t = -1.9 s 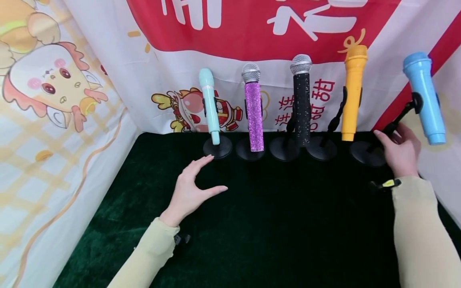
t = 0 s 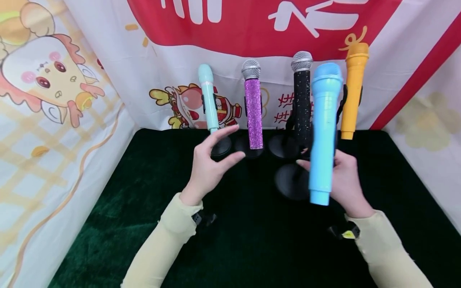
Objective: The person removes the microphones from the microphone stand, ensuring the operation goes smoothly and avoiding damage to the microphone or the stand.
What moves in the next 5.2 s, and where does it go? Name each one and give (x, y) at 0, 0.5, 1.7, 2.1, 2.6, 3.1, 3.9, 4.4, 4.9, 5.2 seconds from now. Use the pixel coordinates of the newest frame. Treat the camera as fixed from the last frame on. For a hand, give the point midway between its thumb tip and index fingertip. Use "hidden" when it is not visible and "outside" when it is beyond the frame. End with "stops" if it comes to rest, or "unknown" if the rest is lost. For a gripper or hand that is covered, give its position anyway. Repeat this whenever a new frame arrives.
blue toy microphone: (324, 134) (271, 147) (255, 141) (255, 141) (256, 136) (256, 127) (255, 117) stops
black microphone stand: (304, 162) (256, 178) (246, 176) (250, 177) stops
left hand: (236, 138) (247, 120) (250, 125) (251, 124) (252, 118) (252, 109) (252, 102) (250, 115) (248, 124) (250, 126)
right hand: (301, 158) (258, 168) (251, 155) (247, 157) stops

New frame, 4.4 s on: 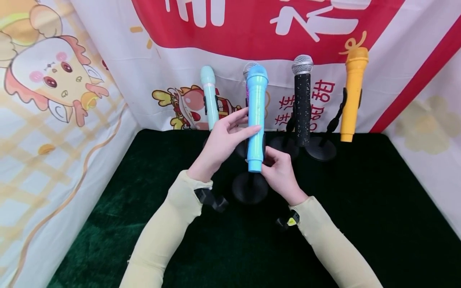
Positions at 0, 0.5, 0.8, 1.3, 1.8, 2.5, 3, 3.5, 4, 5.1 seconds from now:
blue toy microphone: (256, 118) (257, 119) (257, 119) (257, 118) (256, 117) (257, 111) (257, 100) (256, 92) (253, 75) (213, 102)
left hand: (252, 116) (250, 125) (251, 126) (252, 125) (253, 122) (253, 115) (254, 106) (252, 100) (249, 86) (211, 109)
right hand: (247, 158) (247, 158) (247, 158) (246, 159) (242, 165) stops

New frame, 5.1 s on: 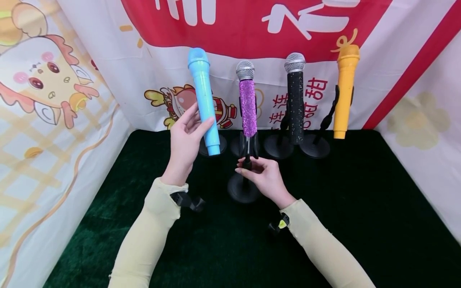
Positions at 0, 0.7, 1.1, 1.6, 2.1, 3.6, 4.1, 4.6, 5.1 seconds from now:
blue toy microphone: (205, 102) (179, 135) (183, 148) (185, 153) (186, 160) stops
left hand: (203, 109) (178, 141) (179, 152) (181, 156) (181, 161) (183, 135) (230, 144) (245, 144) (246, 146)

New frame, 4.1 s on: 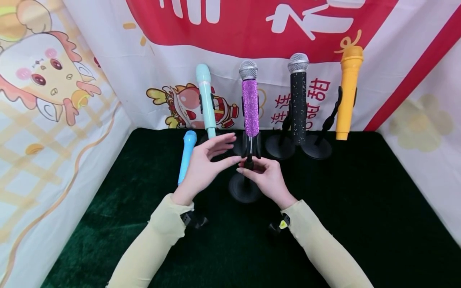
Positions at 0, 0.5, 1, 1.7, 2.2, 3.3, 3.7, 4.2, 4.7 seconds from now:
left hand: (232, 144) (248, 144) (248, 146) (248, 148) (248, 150) (248, 152) (248, 153) stops

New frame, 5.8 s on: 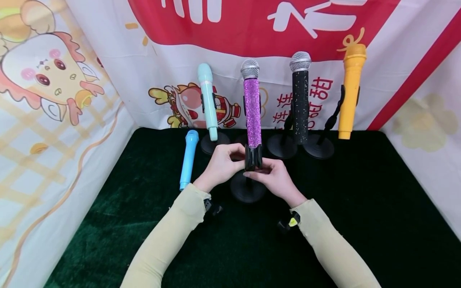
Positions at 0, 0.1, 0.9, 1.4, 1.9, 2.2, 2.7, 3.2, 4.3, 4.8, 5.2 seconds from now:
black microphone stand: (251, 169) (251, 169) (257, 170) (295, 166) (344, 157) (364, 153) (378, 137) (376, 132) stops
left hand: (249, 159) (249, 159) (251, 154) (244, 162) (239, 169) (239, 174) (238, 177) (237, 178) (239, 177) (240, 169) (240, 166)
right hand: (244, 169) (244, 169) (249, 168) (286, 161) (338, 155) (361, 149) (376, 130) (372, 125) (327, 125) (326, 124) (329, 129)

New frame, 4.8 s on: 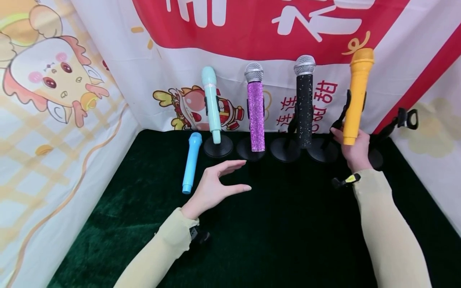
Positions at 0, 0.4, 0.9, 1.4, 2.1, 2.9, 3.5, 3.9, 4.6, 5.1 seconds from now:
yellow toy microphone: (357, 96) (363, 99) (367, 106) (343, 117) (294, 133) (262, 143) (261, 146) (260, 146) (261, 145) (261, 139)
black microphone stand: (335, 129) (338, 132) (336, 139) (318, 152) (276, 168) (251, 179) stops
left hand: (243, 172) (243, 170) (246, 165) (251, 160) (259, 151) (255, 129) (259, 126) (258, 125) (258, 123) (259, 117)
right hand: (331, 128) (333, 132) (334, 142) (317, 156) (276, 162) (254, 170) (250, 166) stops

